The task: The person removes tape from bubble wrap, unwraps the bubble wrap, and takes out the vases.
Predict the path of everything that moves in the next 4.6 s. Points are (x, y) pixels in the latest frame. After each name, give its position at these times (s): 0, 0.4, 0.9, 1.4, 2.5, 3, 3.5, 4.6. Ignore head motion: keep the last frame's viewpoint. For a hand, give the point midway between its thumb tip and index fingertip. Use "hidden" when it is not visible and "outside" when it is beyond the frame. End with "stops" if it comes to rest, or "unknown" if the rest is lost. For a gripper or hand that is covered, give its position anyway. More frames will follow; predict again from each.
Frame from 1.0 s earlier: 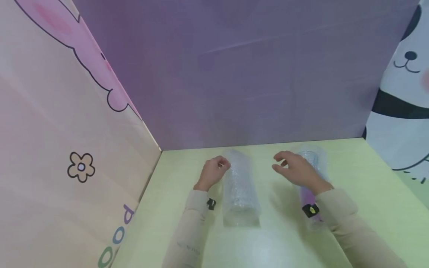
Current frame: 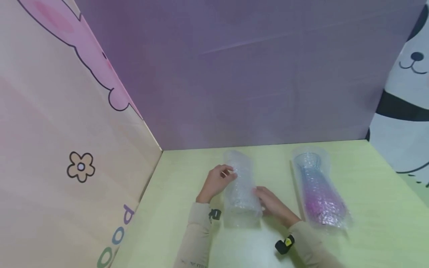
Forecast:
right hand: (253, 189) (253, 189) (250, 188) (249, 184) (248, 185) (257, 175) (257, 167) (257, 170)

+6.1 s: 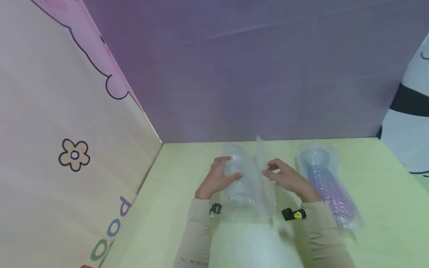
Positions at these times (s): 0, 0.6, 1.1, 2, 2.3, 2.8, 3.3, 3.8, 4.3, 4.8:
clear bubble wrap sheet: (249, 182) (251, 182) (254, 182) stops
right hand: (265, 168) (270, 169) (279, 165) (285, 160) (279, 162) (267, 172) (258, 182) (261, 182) (262, 181) (265, 180)

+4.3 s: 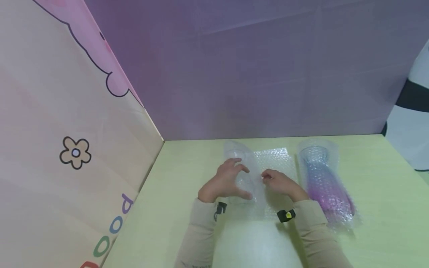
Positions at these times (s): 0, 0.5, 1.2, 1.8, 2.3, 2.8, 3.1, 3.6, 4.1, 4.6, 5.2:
clear bubble wrap sheet: (257, 182) (257, 182) (255, 182) (253, 181) (253, 181) (253, 180) (254, 180) (252, 180) (250, 181) (248, 181) (245, 180)
left hand: (250, 184) (251, 189) (245, 175) (238, 165) (233, 162) (228, 159) (224, 157) (215, 154) (207, 152) (200, 151) (192, 152)
right hand: (263, 179) (266, 177) (265, 177) (255, 172) (248, 175) stops

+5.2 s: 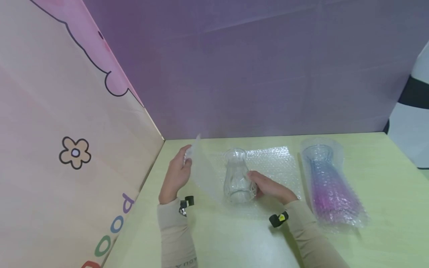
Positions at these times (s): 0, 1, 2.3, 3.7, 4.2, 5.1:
clear bubble wrap sheet: (245, 179) (240, 181) (233, 181) stops
left hand: (192, 151) (180, 154) (161, 176) (209, 177) stops

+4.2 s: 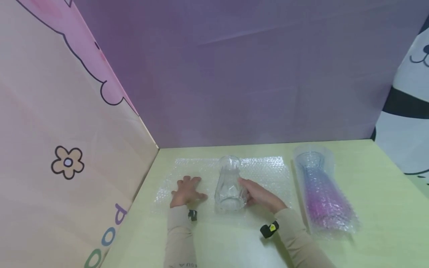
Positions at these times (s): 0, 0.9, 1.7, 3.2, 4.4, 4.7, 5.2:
clear glass vase: (230, 186) (230, 185) (233, 185) (235, 184) (239, 180) (240, 179) (243, 179)
right hand: (238, 182) (236, 185) (239, 184) (240, 186) (245, 186) stops

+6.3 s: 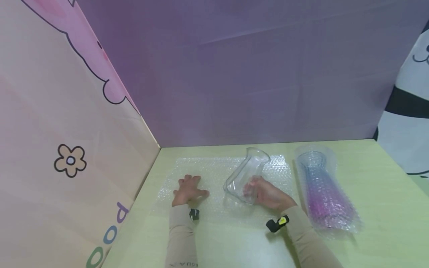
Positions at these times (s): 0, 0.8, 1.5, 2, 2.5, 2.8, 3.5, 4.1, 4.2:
clear glass vase: (247, 177) (247, 178) (245, 178) (248, 175) (249, 174) (250, 174) (250, 172) (255, 168) (257, 167)
right hand: (251, 184) (250, 184) (248, 183) (251, 180) (251, 179) (251, 178) (252, 175) (257, 171) (258, 169)

